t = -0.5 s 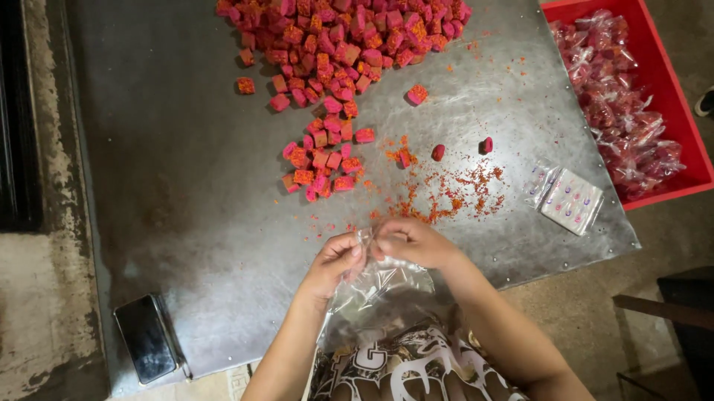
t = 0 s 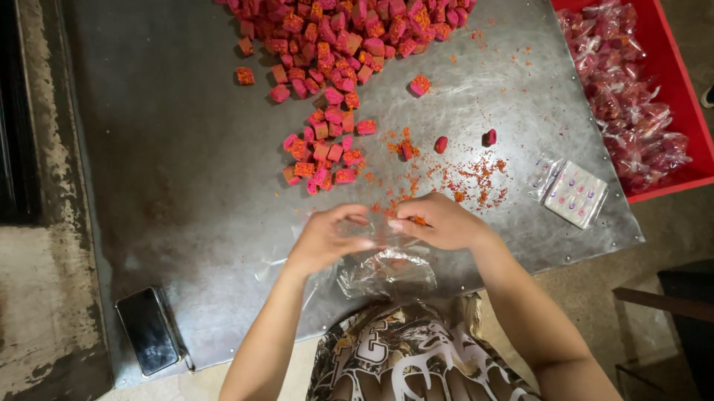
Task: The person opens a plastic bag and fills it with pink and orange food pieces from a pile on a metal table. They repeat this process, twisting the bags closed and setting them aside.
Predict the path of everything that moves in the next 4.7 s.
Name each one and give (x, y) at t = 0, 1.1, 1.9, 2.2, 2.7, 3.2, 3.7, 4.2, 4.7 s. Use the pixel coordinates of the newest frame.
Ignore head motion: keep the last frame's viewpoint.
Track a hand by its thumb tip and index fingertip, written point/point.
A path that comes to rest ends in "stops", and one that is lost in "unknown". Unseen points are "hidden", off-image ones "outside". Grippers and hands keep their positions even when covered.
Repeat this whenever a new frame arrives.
clear plastic bag: (329, 254) (361, 247) (342, 231) (307, 253) (255, 280) (283, 271) (295, 263) stops
handful of pink and orange food pieces: hidden hidden hidden hidden (345, 170) (338, 173) (345, 185) (357, 190) (363, 194)
left hand: (367, 233)/(365, 216) (378, 237)/(381, 237) (376, 252)/(387, 246) (354, 249)/(356, 218) (267, 261)/(262, 226) (294, 262)/(295, 226) (312, 257)/(316, 222) (317, 251)/(322, 218) (316, 251)/(320, 219)
right hand: (395, 226)/(407, 227) (389, 217)/(391, 212) (393, 229)/(398, 213) (378, 256)/(365, 239) (338, 192)/(333, 159) (334, 191)/(333, 154) (338, 199)/(336, 179) (348, 202)/(350, 183) (353, 210)/(355, 187)

